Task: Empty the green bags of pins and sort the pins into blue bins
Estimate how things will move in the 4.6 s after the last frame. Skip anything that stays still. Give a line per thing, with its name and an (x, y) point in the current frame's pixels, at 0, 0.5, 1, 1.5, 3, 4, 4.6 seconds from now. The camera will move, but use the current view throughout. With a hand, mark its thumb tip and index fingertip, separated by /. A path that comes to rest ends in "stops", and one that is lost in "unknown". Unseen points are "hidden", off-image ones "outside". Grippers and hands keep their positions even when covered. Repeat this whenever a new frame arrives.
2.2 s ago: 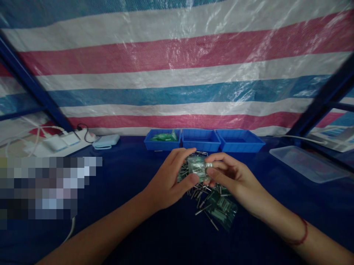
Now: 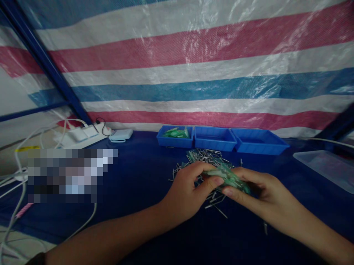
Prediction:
small green plastic bag: (227, 177) (219, 182) (220, 179) (220, 168) (187, 131) (179, 133) (179, 133)
small green plastic bag: (192, 157) (192, 157) (192, 157) (192, 157) (192, 157) (190, 150) (231, 171)
left hand: (221, 179)/(220, 179) (222, 173)/(217, 193) (214, 179)/(217, 177) (219, 176)/(214, 162) (187, 133)/(183, 135) (188, 144)/(185, 147) (232, 173)/(227, 169)
right hand: (224, 191)/(222, 186) (235, 191)/(222, 179) (230, 169)/(216, 170) (233, 172)/(231, 166) (229, 176)/(225, 161) (225, 181)/(219, 165) (231, 174)/(231, 175)

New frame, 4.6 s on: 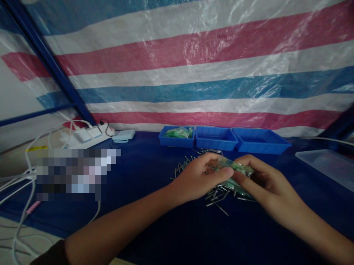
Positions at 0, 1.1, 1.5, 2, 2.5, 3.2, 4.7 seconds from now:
small green plastic bag: (231, 169) (226, 163) (229, 162) (171, 130) (178, 132) stops
small green plastic bag: (191, 172) (191, 172) (191, 172) (191, 172) (191, 172) (190, 174) (225, 162)
left hand: (232, 171)/(228, 168) (227, 166)/(225, 167) (228, 168)/(226, 149) (166, 129)/(168, 127) (184, 146)/(182, 145) (188, 167)/(195, 159) (226, 170)/(223, 168)
right hand: (231, 172)/(232, 173) (243, 157)/(226, 160) (237, 165)/(234, 162) (230, 171)/(228, 157) (228, 172)/(226, 158) (225, 177)/(221, 165) (226, 172)/(226, 174)

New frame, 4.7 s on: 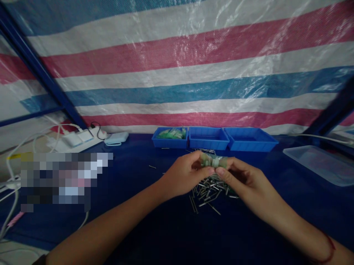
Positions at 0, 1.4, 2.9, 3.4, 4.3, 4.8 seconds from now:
small green plastic bag: (213, 162) (219, 171) (171, 134) stops
small green plastic bag: (235, 186) (235, 186) (235, 186) (235, 186) (230, 172) (225, 164)
left hand: (216, 171)/(213, 168) (222, 171)/(218, 161) (180, 175)/(180, 159) (222, 207)/(225, 177) (207, 187)/(205, 177) (206, 188)/(207, 175)
right hand: (216, 172)/(216, 174) (224, 169)/(225, 158) unknown

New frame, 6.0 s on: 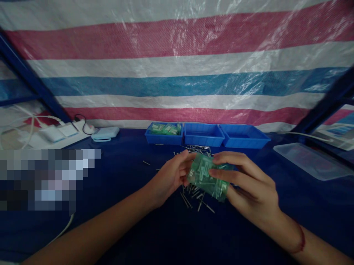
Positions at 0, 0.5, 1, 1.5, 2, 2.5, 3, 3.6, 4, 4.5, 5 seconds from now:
small green plastic bag: (210, 176) (203, 167) (205, 163) (170, 124) (173, 128) (166, 128) stops
small green plastic bag: hidden hidden hidden (217, 167) (220, 167) (220, 150) (201, 164) (204, 172) (199, 171) (205, 176) (207, 160)
left hand: (194, 155)/(201, 159) (199, 168)/(200, 166) (205, 172)/(206, 173) (167, 127)/(162, 118) (171, 128)/(165, 116) (196, 173)/(197, 157) (201, 168)/(202, 169) (187, 152)/(192, 175) (205, 169)/(199, 172) (199, 175)/(205, 177) (193, 159)/(194, 150)
right hand: (222, 176)/(209, 176) (220, 162)/(203, 158) (209, 171)/(208, 163) (224, 150)/(226, 140) (216, 161)/(214, 159) (228, 148)/(230, 148) (206, 170)/(205, 167) (216, 175)/(209, 172) (217, 174)/(205, 171) (211, 162)/(202, 163) (214, 164)/(216, 159)

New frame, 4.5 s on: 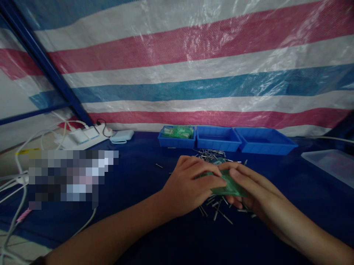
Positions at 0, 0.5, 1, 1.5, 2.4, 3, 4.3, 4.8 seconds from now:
small green plastic bag: (224, 184) (225, 166) (176, 125) (185, 131) (179, 133) stops
left hand: (217, 182)/(224, 184) (209, 165)/(210, 156) (176, 127)/(169, 119) (185, 130)/(180, 125) (225, 180)/(224, 165) unknown
right hand: (231, 169)/(218, 169) (234, 171)/(235, 166) (239, 167)/(238, 160) (238, 166)/(238, 160) (230, 163)/(226, 161) (224, 160)/(222, 159) (224, 164)/(224, 158) (222, 171)/(221, 168)

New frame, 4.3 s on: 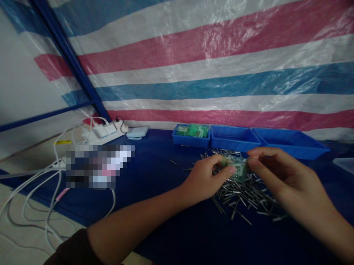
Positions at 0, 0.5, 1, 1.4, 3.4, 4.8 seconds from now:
small green plastic bag: (235, 168) (242, 161) (231, 167) (235, 169) (192, 130) (192, 130)
pile of metal pins: (237, 189) (237, 189) (237, 189) (237, 189) (237, 189) (235, 180)
left hand: (235, 168)/(235, 167) (232, 158)/(239, 159) (237, 161)/(242, 169) (234, 169)/(239, 165) (191, 156)/(183, 145) (203, 161)/(200, 149)
right hand: (246, 163)/(245, 157) (243, 169)/(242, 167) (249, 177)/(234, 169) (247, 159)/(229, 161) (294, 245)/(295, 190) (233, 176)/(229, 153)

